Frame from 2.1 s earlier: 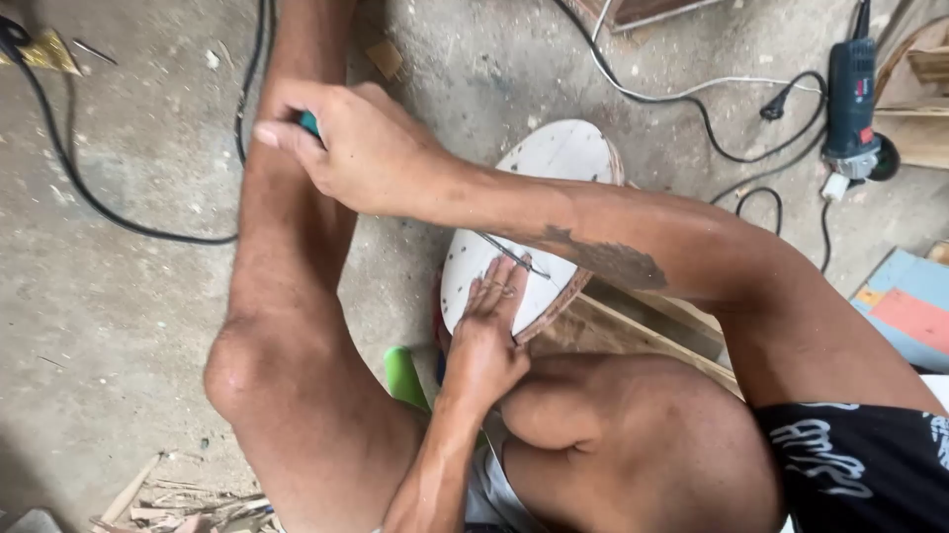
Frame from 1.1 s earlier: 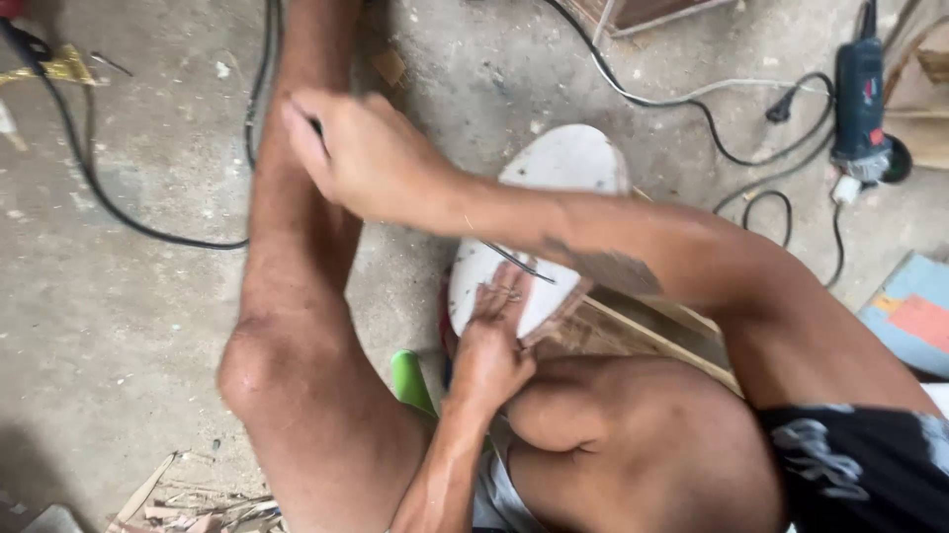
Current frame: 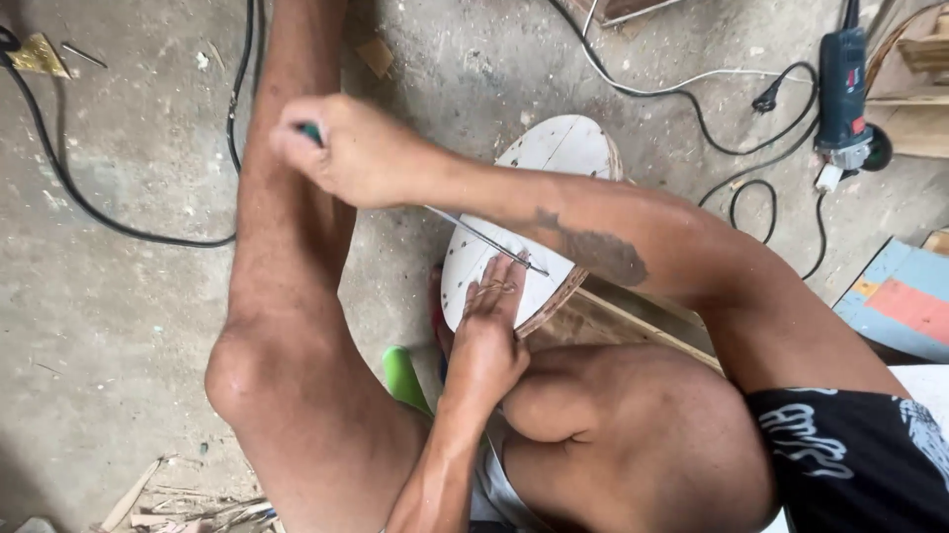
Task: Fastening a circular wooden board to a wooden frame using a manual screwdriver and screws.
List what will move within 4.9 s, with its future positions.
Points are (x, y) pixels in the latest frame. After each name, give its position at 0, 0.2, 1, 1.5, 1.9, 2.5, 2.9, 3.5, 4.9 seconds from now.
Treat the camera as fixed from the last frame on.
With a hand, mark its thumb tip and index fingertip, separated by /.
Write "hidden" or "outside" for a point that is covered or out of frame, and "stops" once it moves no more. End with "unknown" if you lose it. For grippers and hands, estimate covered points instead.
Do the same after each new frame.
green-handled screwdriver: (408, 197) (408, 210) (404, 191) (422, 169) (373, 148) (531, 175) (517, 254) (352, 288) (506, 217)
metal screw: (538, 269) (540, 280) (539, 261) (526, 261) (485, 218) (508, 211) (521, 206) stops
left hand: (504, 342)/(517, 271) (505, 347)/(518, 274) (506, 333)/(517, 258) (503, 334)/(512, 260) (478, 300)/(483, 241) (520, 342)/(469, 260) (452, 202)/(320, 134) (383, 292)/(255, 206) (463, 225)/(456, 245)
right hand: (285, 143)/(293, 163) (282, 138)/(310, 196) (248, 137)/(292, 175) (292, 66)/(273, 81) (232, 74)/(228, 86) (453, 40)/outside (515, 250)/(506, 102) (600, 106)/(574, 96) (615, 107)/(589, 114)

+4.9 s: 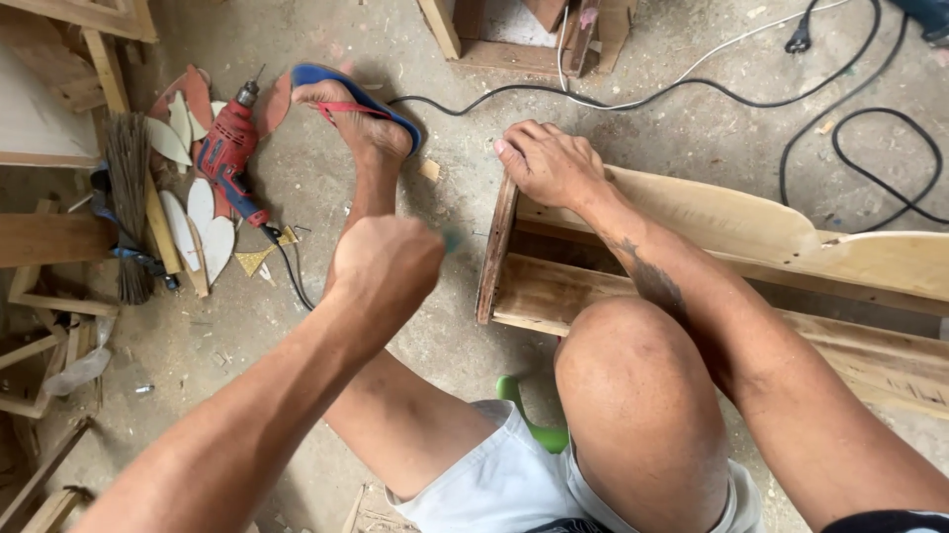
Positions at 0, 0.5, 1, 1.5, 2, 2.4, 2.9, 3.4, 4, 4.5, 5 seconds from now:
green-handled screwdriver: (433, 246) (369, 227) (285, 203) (398, 286) (423, 301) (461, 247) (433, 276) (399, 311) (288, 331) (406, 318) (367, 249)
left hand: (397, 258)/(404, 273) (394, 251)/(408, 278) (260, 247)/(258, 229) (425, 345)/(411, 306) (429, 295)/(426, 321) (474, 256)/(470, 273) (466, 258)/(441, 283) (403, 284)/(399, 315) (326, 306)/(259, 261) (418, 366)/(391, 319) (314, 246)/(276, 242)
right hand: (504, 146)/(514, 156) (503, 147)/(509, 155) (512, 141)/(517, 139) (496, 144)/(502, 150) (505, 141)/(511, 149) (508, 154)/(513, 157) (507, 156)/(511, 161) (509, 149)/(515, 153) (521, 156)/(518, 167) (508, 162)/(512, 173) (501, 169)/(509, 185)

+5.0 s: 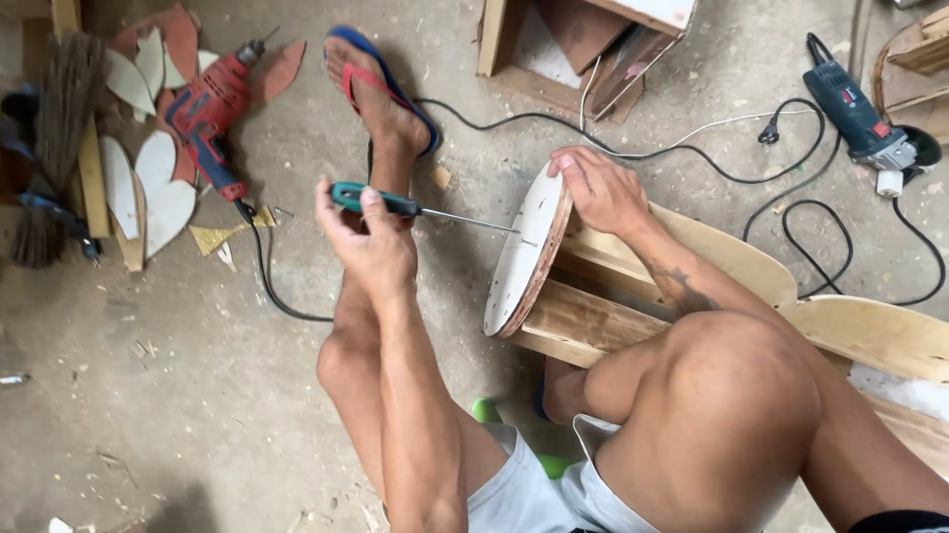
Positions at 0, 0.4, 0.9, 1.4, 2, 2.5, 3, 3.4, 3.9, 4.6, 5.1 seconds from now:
green-handled screwdriver: (414, 209) (423, 210) (425, 211) (428, 197) (425, 211) (426, 213) (437, 202) (437, 206) (434, 194) (434, 213) (433, 215)
left hand: (361, 193)/(318, 179) (377, 183)/(336, 172) (372, 182)/(346, 174) (370, 162)/(361, 151) (390, 170)/(371, 180) (393, 169)/(376, 183) (390, 156)/(368, 146) (353, 175)/(352, 153) (528, 313)/(526, 261) (536, 320)/(533, 264) (539, 322)/(533, 266)
right hand: (565, 160)/(558, 179) (570, 157)/(562, 176) (571, 157)/(562, 177) (572, 153)/(564, 173) (569, 153)/(558, 167) (574, 153)/(562, 165) (541, 155)/(549, 157) (355, 164)/(343, 163) (354, 158)/(353, 172) (351, 178)/(358, 205) (346, 188)/(360, 205)

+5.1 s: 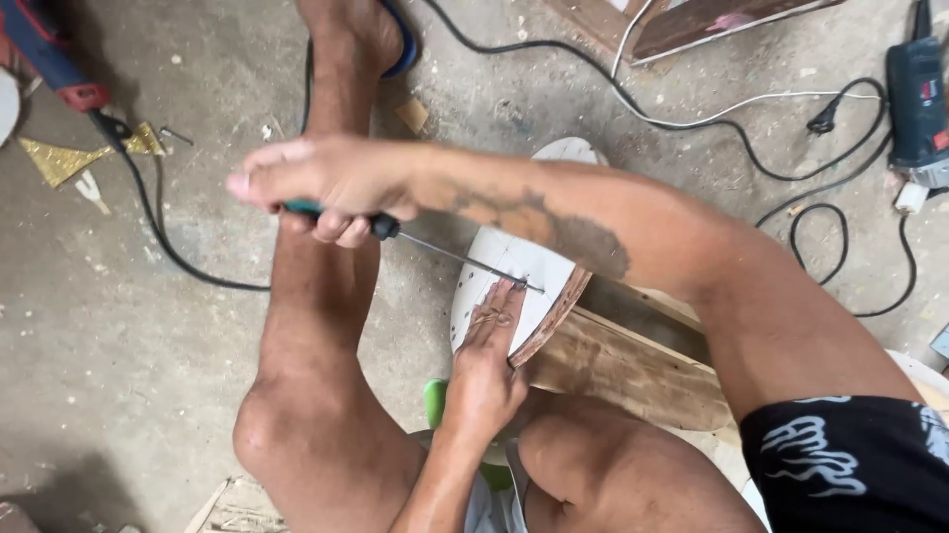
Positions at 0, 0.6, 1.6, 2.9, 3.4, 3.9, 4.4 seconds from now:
green-handled screwdriver: (391, 230) (382, 241) (388, 233) hidden hidden (427, 238) (386, 235)
right hand: (239, 180)/(268, 200) (248, 195)/(263, 198) (232, 234)/(274, 236) (280, 232)/(278, 239) (263, 258)/(294, 258) (356, 200)/(317, 185) (245, 209)/(245, 233)

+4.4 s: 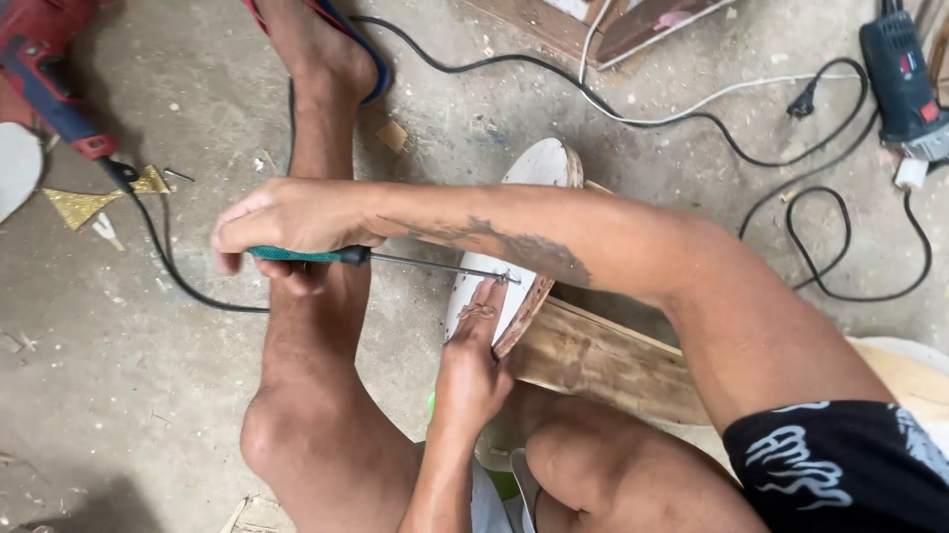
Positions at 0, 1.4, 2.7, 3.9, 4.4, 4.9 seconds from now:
green-handled screwdriver: (365, 256) (379, 245) (382, 252) (392, 235) (392, 239) (392, 243)
metal screw: (512, 280) (527, 284) (525, 286) (506, 295) stops
left hand: (513, 347)/(504, 284) (513, 362)/(514, 287) (504, 361)/(510, 286) (503, 365)/(504, 320) (523, 356)/(510, 319) (495, 374)/(500, 305)
right hand: (226, 250)/(231, 271) (258, 223)/(253, 237) (264, 240)/(274, 247) (262, 207)/(289, 228) (251, 287)/(261, 289) (275, 198)/(282, 227)

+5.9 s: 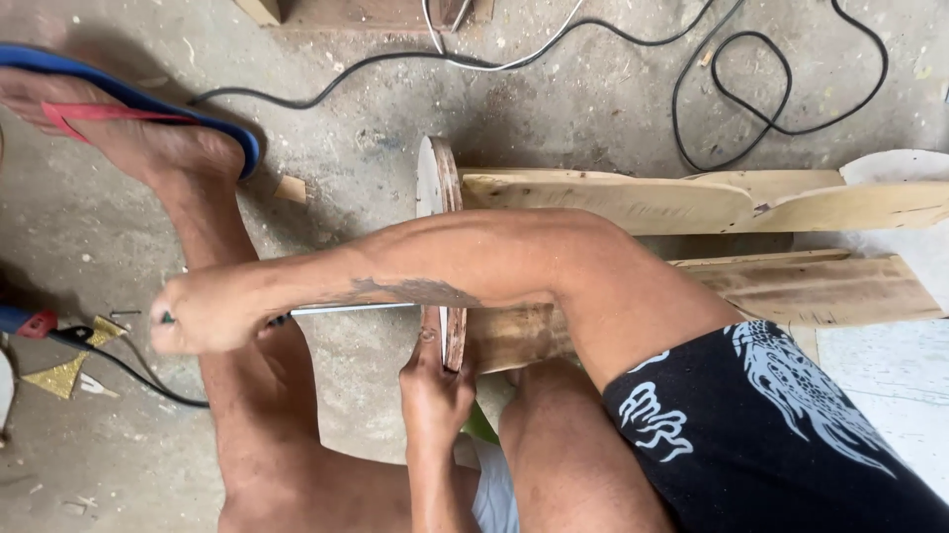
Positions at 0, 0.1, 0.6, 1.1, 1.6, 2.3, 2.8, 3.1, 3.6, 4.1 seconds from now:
left hand: (460, 367)/(436, 304) (463, 362)/(437, 305) (456, 369)/(433, 306) (463, 365)/(448, 321) (463, 367)/(451, 328) (463, 362)/(447, 310) (466, 361)/(441, 304) (471, 365)/(459, 322) (469, 353)/(457, 326) (475, 350)/(453, 316)
right hand: (162, 329)/(175, 343) (168, 307)/(197, 320) (95, 312)/(139, 357) (163, 292)/(170, 301) (209, 349)/(210, 344) (156, 343)/(183, 357) (114, 353)/(177, 353) (168, 373)/(195, 355) (180, 340)/(195, 342) (145, 360)/(196, 352)

